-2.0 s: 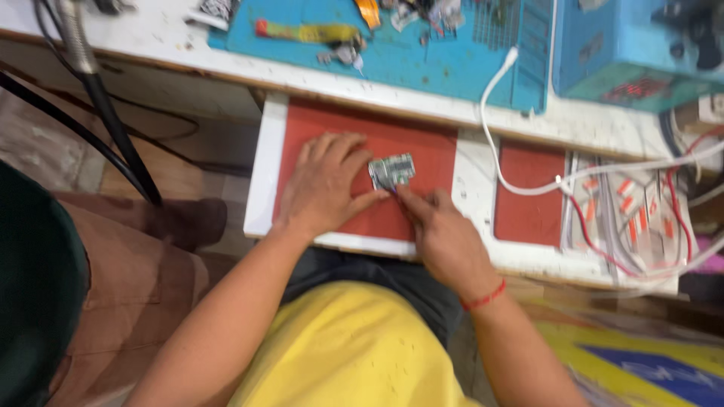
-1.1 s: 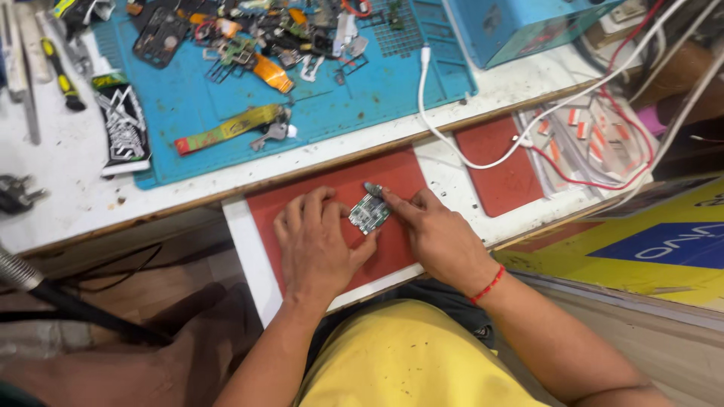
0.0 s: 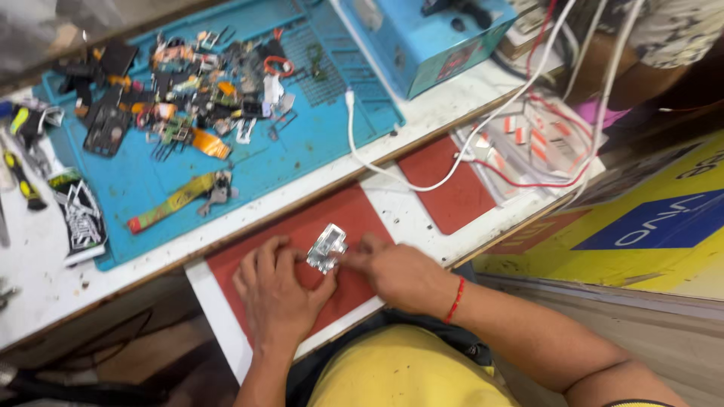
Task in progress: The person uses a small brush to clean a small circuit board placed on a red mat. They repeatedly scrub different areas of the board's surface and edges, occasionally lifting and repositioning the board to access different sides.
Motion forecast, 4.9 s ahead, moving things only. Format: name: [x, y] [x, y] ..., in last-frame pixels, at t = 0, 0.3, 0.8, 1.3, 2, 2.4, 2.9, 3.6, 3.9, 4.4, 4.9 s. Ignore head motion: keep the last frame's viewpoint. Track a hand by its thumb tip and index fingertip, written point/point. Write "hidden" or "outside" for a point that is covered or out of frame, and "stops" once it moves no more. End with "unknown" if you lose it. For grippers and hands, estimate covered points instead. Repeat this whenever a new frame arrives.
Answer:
purple toothbrush: [338, 259] [324, 242] [338, 239] [330, 252] [327, 245] [333, 237] [316, 248] [316, 257] [339, 287] [311, 292] [320, 288]
left hand: [331, 274]/[301, 258] [326, 278]/[294, 262] [329, 276]/[297, 261] [328, 275]/[296, 257] [331, 277]/[297, 257] [326, 279]/[299, 258] [321, 280]/[293, 256] [322, 279]/[332, 272] [329, 301]/[335, 311] [301, 327]/[300, 300] [312, 336]/[314, 296]
right hand: [375, 275]/[333, 248] [361, 259]/[329, 236] [369, 261]/[343, 236] [370, 272]/[332, 248] [372, 263]/[335, 242] [365, 256]/[337, 232] [358, 271]/[320, 242] [339, 299]/[316, 266] [348, 281]/[333, 253] [336, 269]/[321, 239] [333, 270]/[328, 236]

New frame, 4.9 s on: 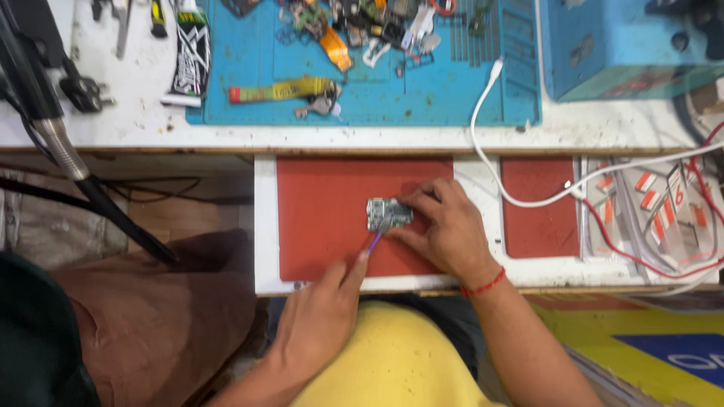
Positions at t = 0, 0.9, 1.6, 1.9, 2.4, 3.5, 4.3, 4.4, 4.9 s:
purple toothbrush: [371, 245] [358, 227] [361, 225] [380, 234] [374, 217] [367, 237] [346, 220] [368, 241] [358, 229]
left hand: [345, 285]/[362, 250] [339, 266]/[348, 236] [337, 265]/[350, 232] [354, 275]/[368, 244] [351, 261]/[364, 229] [343, 279]/[354, 245] [322, 265]/[336, 232] [336, 280]/[354, 248] [328, 270]/[345, 237]
right hand: [391, 234]/[401, 199] [403, 226]/[402, 193] [405, 226]/[404, 192] [401, 224]/[404, 187] stops

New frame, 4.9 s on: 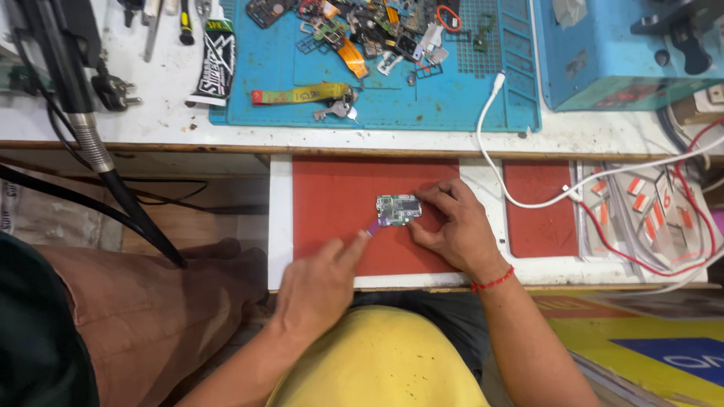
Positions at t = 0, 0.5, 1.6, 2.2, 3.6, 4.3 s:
purple toothbrush: [372, 228] [376, 224] [372, 223] [378, 226] [392, 224] [377, 210]
left hand: [343, 268]/[360, 236] [350, 265]/[363, 232] [345, 259]/[362, 228] [343, 263]/[366, 234] [362, 264]/[379, 232] [355, 252]/[365, 220]

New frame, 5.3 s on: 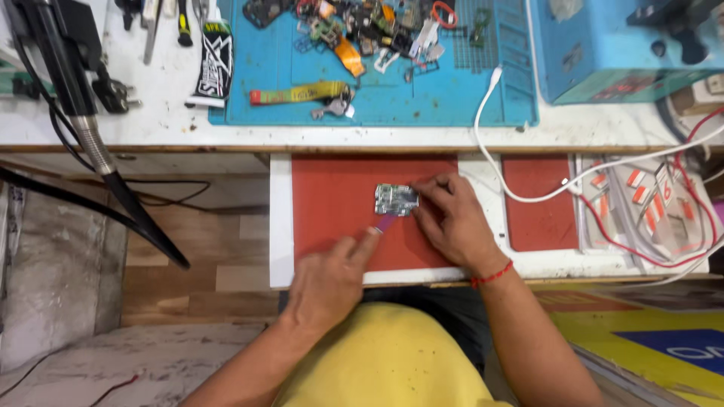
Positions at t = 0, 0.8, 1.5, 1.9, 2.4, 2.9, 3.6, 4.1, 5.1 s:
small green circuit board: [396, 199] [398, 198] [402, 201] [409, 205] [412, 207] [411, 207] [409, 206] [406, 196] [411, 199]
purple toothbrush: [384, 224] [367, 205] [378, 210] [346, 222] [356, 232] [360, 233] [367, 235] [395, 221] [463, 231]
left hand: [351, 260]/[370, 230] [341, 242]/[355, 213] [363, 245]/[369, 222] [332, 245]/[337, 225] [339, 254]/[345, 240] [338, 262]/[345, 248] [344, 264]/[352, 243] [370, 257]/[383, 231] [425, 267]/[429, 248]
right hand: [419, 210]/[417, 186] [419, 210]/[417, 185] [426, 216]/[425, 192] [429, 219]/[428, 195] [432, 221]/[430, 195] [428, 221]/[429, 196] [427, 219]/[428, 195] [425, 213]/[425, 189] [463, 227]/[453, 214]

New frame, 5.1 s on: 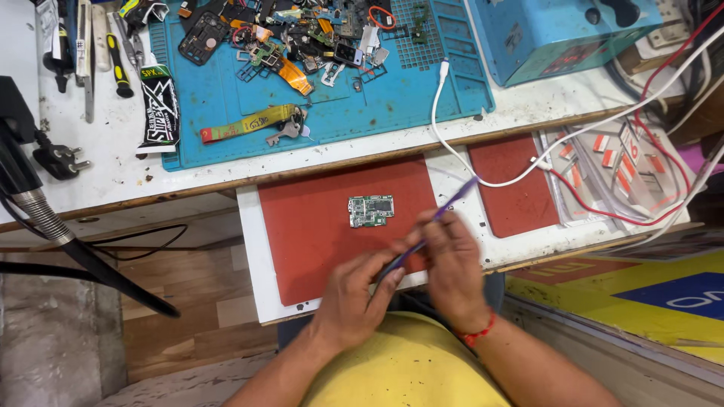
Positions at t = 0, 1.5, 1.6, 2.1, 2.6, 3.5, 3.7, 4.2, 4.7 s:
small green circuit board: [370, 210] [367, 220] [365, 223] stops
purple toothbrush: [424, 232] [373, 234] [385, 215] [387, 219] [383, 224] [388, 212] [377, 226] [371, 223] [372, 245]
left hand: [395, 276]/[396, 256] [364, 244]/[343, 220] [366, 245]/[342, 221] [364, 248]/[345, 222] [363, 250]/[340, 229] [363, 246]/[346, 215] [364, 246]/[345, 206] stops
right hand: [424, 228]/[413, 216] [405, 259]/[378, 229] [410, 255]/[388, 223] [413, 252]/[387, 223] [414, 252]/[389, 226] [414, 249]/[390, 218] [408, 258]/[382, 226] [402, 256]/[372, 226] [411, 270]/[380, 238]

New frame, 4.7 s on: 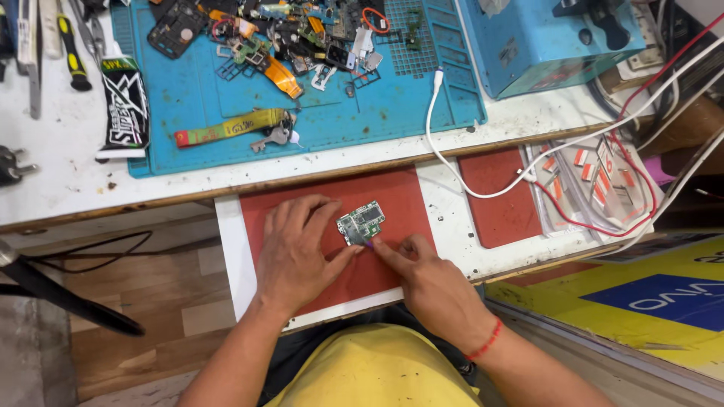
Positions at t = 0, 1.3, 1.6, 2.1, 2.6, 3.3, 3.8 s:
purple toothbrush: [368, 243] [381, 204] [384, 224] [364, 236] [366, 234] [367, 225] [376, 232]
left hand: [357, 251]/[337, 203] [361, 246]/[337, 220] [359, 245]/[336, 218] [359, 245]/[334, 216] [360, 243]/[339, 215] [361, 246]/[336, 217] [360, 242]/[340, 202]
right hand: [409, 269]/[376, 235] [412, 241]/[386, 208] [420, 252]/[391, 216] [405, 258]/[372, 228] [410, 258]/[376, 225] [409, 243]/[377, 216] [419, 268]/[382, 231]

